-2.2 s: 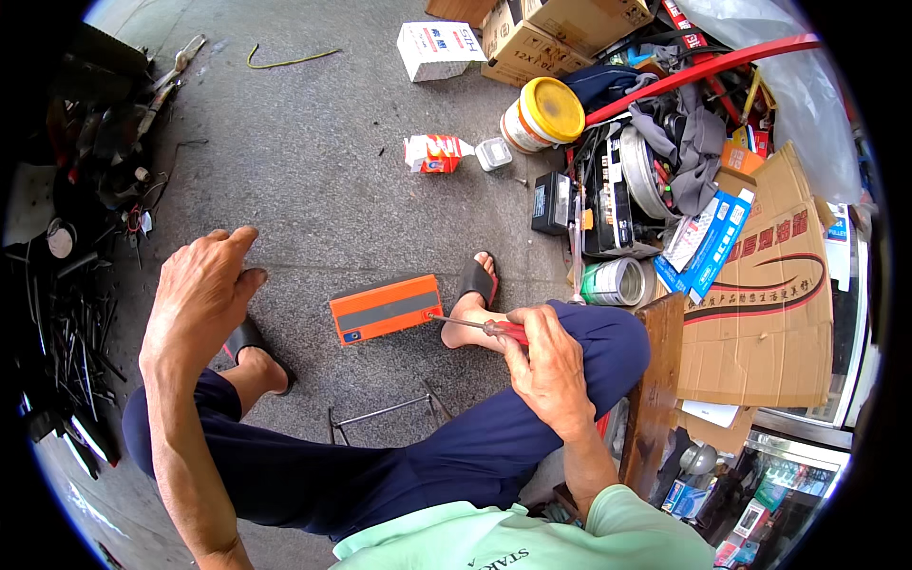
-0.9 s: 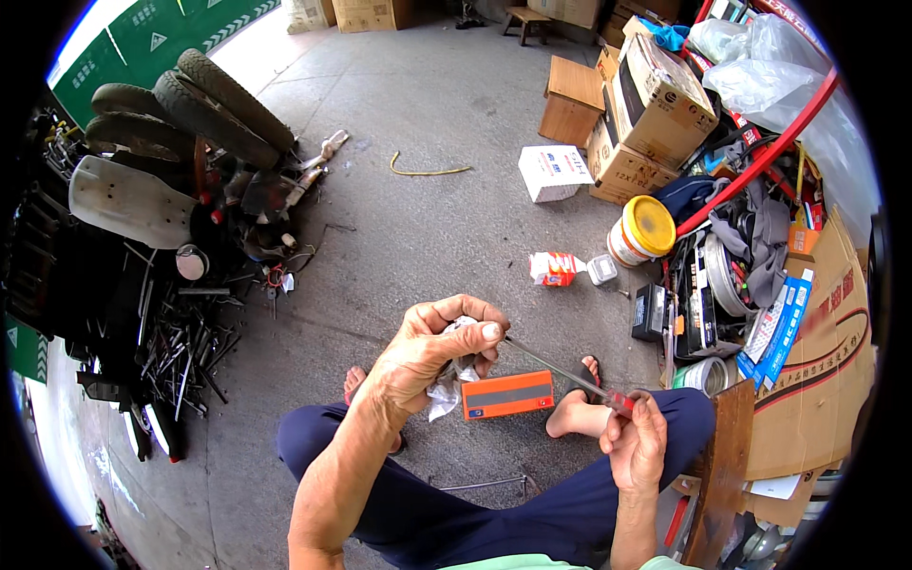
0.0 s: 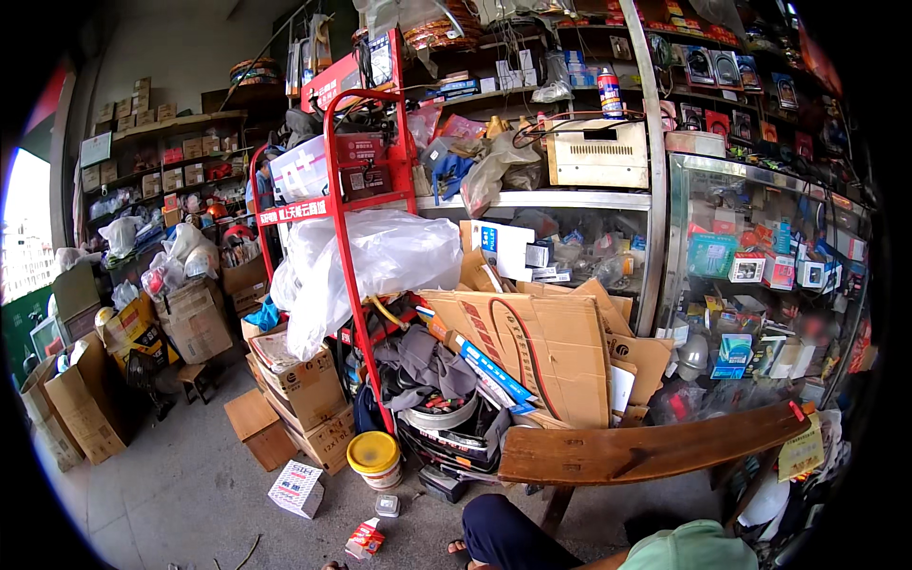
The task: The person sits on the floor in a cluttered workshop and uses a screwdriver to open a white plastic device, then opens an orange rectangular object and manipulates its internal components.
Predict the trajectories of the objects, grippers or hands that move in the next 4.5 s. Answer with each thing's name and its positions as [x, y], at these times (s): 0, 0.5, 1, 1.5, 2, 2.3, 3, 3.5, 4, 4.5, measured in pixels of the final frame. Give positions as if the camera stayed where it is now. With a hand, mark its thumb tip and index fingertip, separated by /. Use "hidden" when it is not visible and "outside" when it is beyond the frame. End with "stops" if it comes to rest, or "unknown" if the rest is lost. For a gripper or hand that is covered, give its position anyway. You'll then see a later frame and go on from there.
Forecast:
red-handled screwdriver: [512, 493] [548, 448] [578, 455] [559, 464] outside outside [423, 565] [384, 534] hidden hidden
crumpled white rag: hidden hidden hidden hidden hidden [422, 567] outside [324, 563] hidden hidden
left hand: [324, 569]/[332, 568] [314, 568]/[318, 566] [373, 555]/[376, 554] outside [409, 551]/[424, 546] [415, 526]/[438, 525] [353, 541]/[371, 539] [315, 522]/[325, 518] outside outside
right hand: outside [556, 457]/[568, 446] [580, 463]/[592, 458] [564, 481]/[576, 477] outside outside [505, 568]/[527, 559] [580, 532]/[598, 529] [389, 225]/[400, 228] [364, 199]/[363, 204]

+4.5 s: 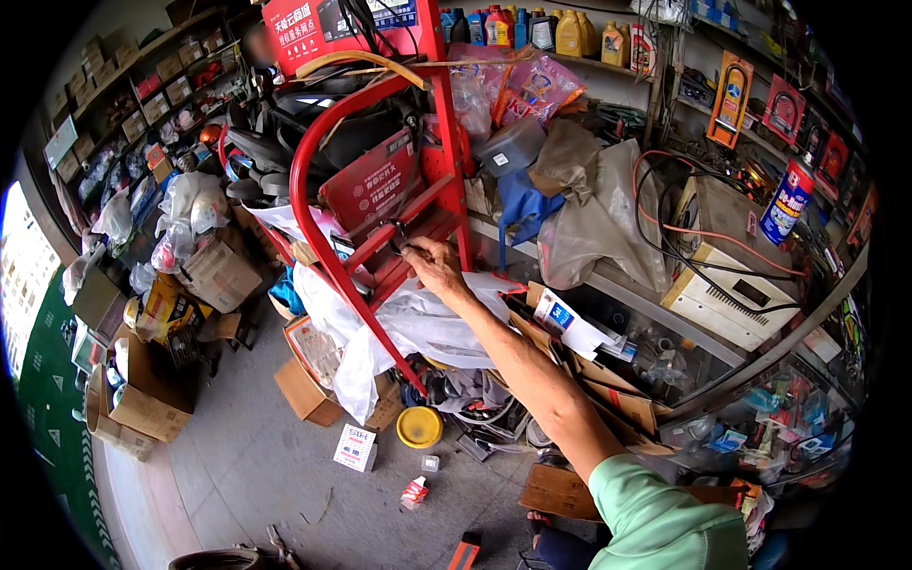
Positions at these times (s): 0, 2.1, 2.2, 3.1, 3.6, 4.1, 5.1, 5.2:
orange wire with red connector: hidden hidden hidden hidden hidden outside [431, 542] [430, 540]
left hand: outside [533, 543]/[541, 539] [534, 541]/[541, 537] [520, 546]/[528, 542] [514, 569]/[521, 569] outside outside outside
right hand: [403, 249]/[403, 245] [798, 437]/[794, 448] [812, 422]/[806, 433] [834, 296]/[835, 296] unknown

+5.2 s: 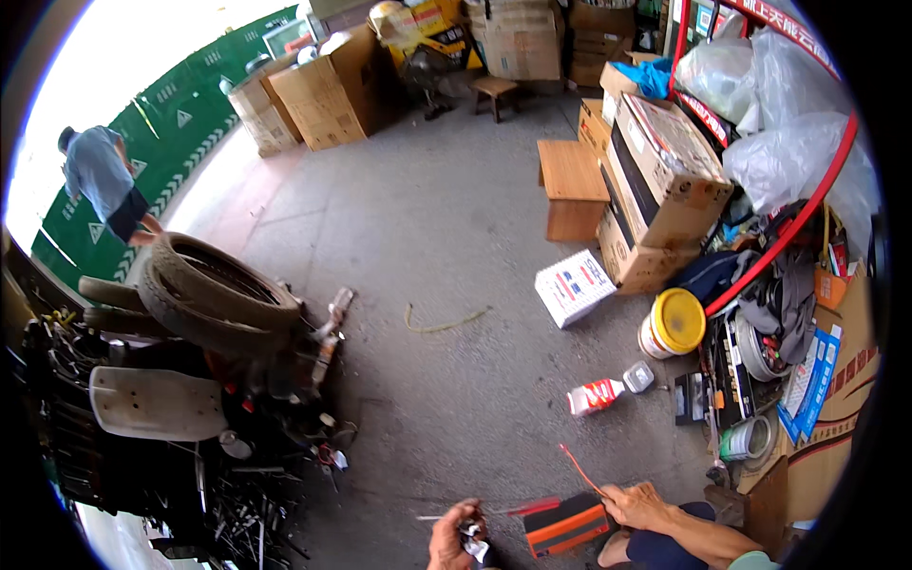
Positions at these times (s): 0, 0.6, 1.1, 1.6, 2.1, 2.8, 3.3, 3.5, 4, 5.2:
red-handled screwdriver: [502, 512] [518, 505] [521, 510] [522, 528] [524, 557] outside [466, 566] [475, 558] [473, 558] outside
orange and black rectangular battery: [566, 527] [566, 527] [566, 527] [566, 527] [566, 527] [572, 520] [550, 513] [541, 513] [533, 519] [533, 519]
orange wire with red connector: [584, 476] [602, 474] [606, 458] [598, 460] [584, 528] [528, 535] [502, 535] [494, 533] [528, 525] [542, 513]
crumpled white rag: [475, 543] [488, 535] [493, 540] [491, 545] [493, 569] outside outside outside outside outside
left hand: [464, 513]/[474, 509] [481, 500]/[491, 504] [499, 503]/[505, 499] [504, 518]/[510, 508] [502, 547]/[508, 536] [432, 567]/[440, 555] [443, 561]/[450, 550] [452, 552]/[459, 541] [452, 552]/[459, 541] [470, 569]/[474, 557]
right hand: [607, 507]/[609, 498] [640, 495]/[641, 485] [635, 477]/[636, 471] [641, 478]/[632, 480] [581, 556]/[577, 557] [554, 538]/[543, 514] [531, 528]/[519, 509] [523, 530]/[512, 507] [543, 537]/[541, 531] [547, 542]/[545, 539]

